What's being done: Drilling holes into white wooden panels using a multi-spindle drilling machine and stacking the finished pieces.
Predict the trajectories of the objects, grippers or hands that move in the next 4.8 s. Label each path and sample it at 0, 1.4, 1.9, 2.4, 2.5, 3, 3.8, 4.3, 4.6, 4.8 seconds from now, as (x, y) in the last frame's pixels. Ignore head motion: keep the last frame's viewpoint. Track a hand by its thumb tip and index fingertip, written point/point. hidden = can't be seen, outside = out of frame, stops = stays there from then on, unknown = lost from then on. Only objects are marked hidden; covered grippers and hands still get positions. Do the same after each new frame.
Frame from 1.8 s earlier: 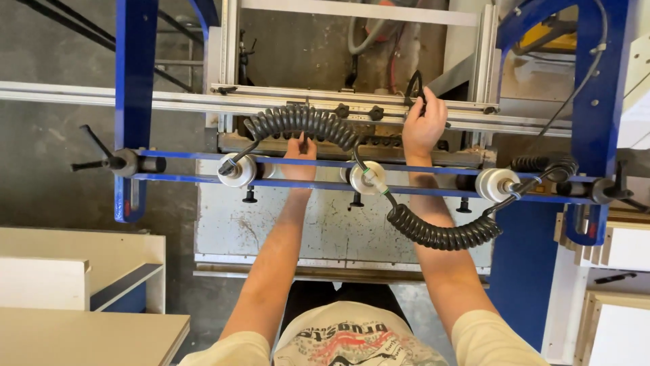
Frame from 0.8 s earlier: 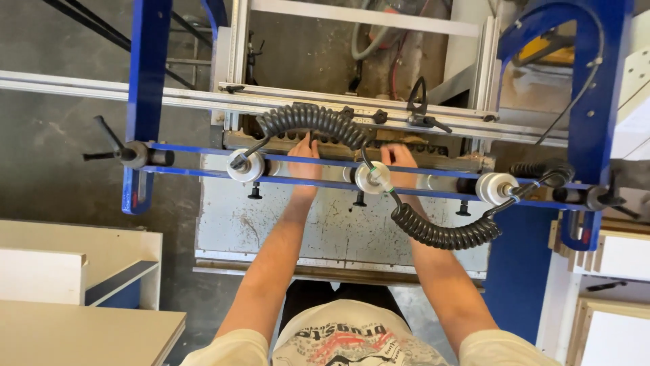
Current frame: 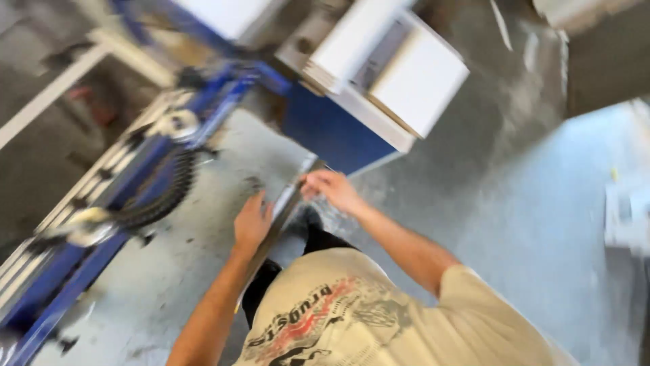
white rectangular wooden panel: (420, 79) (436, 70) (474, 36) (413, 174) (398, 202) (328, 236) (257, 230) (238, 257) (235, 280) (241, 281)
left hand: (271, 203)/(264, 192) (413, 168)/(404, 169) (445, 141)/(438, 138) (427, 230)/(400, 221) (422, 265)/(395, 256) (309, 297)/(288, 301) (203, 280)/(210, 288) (218, 288)/(234, 283) (247, 300)/(258, 293) (253, 297)/(263, 291)
right hand: (309, 179)/(302, 181) (445, 91)/(439, 101) (481, 89)/(479, 86) (454, 190)/(445, 162) (440, 168)/(444, 126) (355, 188)/(353, 174) (289, 175)/(292, 168) (269, 295)/(256, 214) (250, 247)/(239, 226) (256, 248)/(247, 220)

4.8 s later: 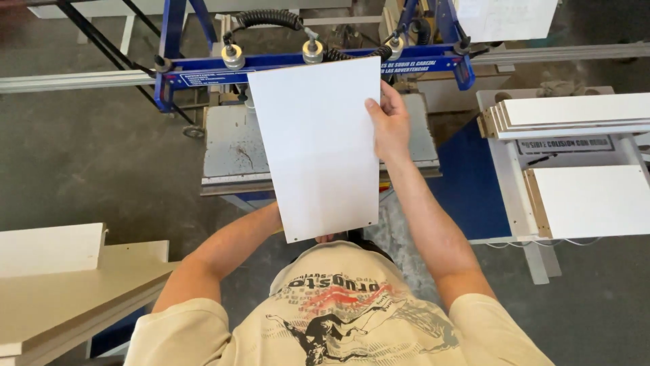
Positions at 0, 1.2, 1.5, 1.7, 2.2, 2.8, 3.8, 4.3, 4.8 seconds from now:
white rectangular wooden panel: (320, 150) (348, 143) (346, 136) (348, 128) (345, 107) (342, 96) (336, 98) stops
left hand: (313, 170)/(316, 187) (308, 143)/(291, 143) (308, 139)/(290, 135) (314, 163)/(294, 145) (302, 141)/(295, 124) (304, 133)/(293, 114) (299, 131)/(284, 113) stops
right hand: (364, 101)/(377, 82) (389, 137)/(400, 134) (388, 135)/(401, 127) (385, 154)/(405, 136) (391, 127)/(399, 112) (386, 116)/(396, 104) (382, 127)/(394, 121) (379, 125)/(392, 111) (386, 125)/(389, 117)

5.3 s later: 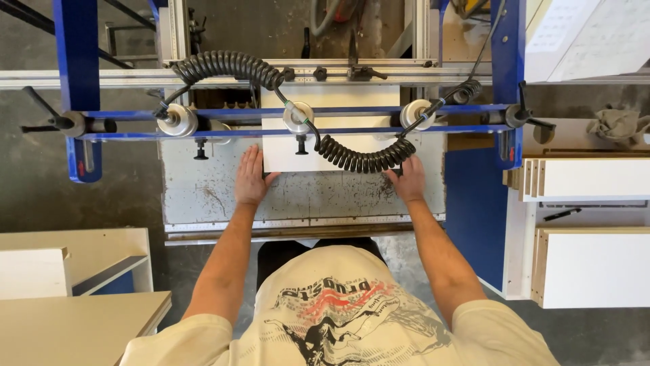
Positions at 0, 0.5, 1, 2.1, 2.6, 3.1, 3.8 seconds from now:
white rectangular wooden panel: (331, 128) (331, 127) (331, 127) (331, 128) (331, 127) (333, 132) (337, 180)
left hand: (282, 173)/(262, 150) (282, 173)/(262, 150) (282, 173)/(262, 150) (282, 173)/(262, 151) (282, 172)/(262, 149) (283, 177)/(261, 152) (289, 188)/(271, 186)
right hand: (388, 169)/(401, 152) (387, 169)/(400, 154) (387, 169)/(400, 155) (388, 169)/(400, 154) (385, 170)/(401, 157) (382, 172)/(405, 150) (387, 191)/(404, 186)

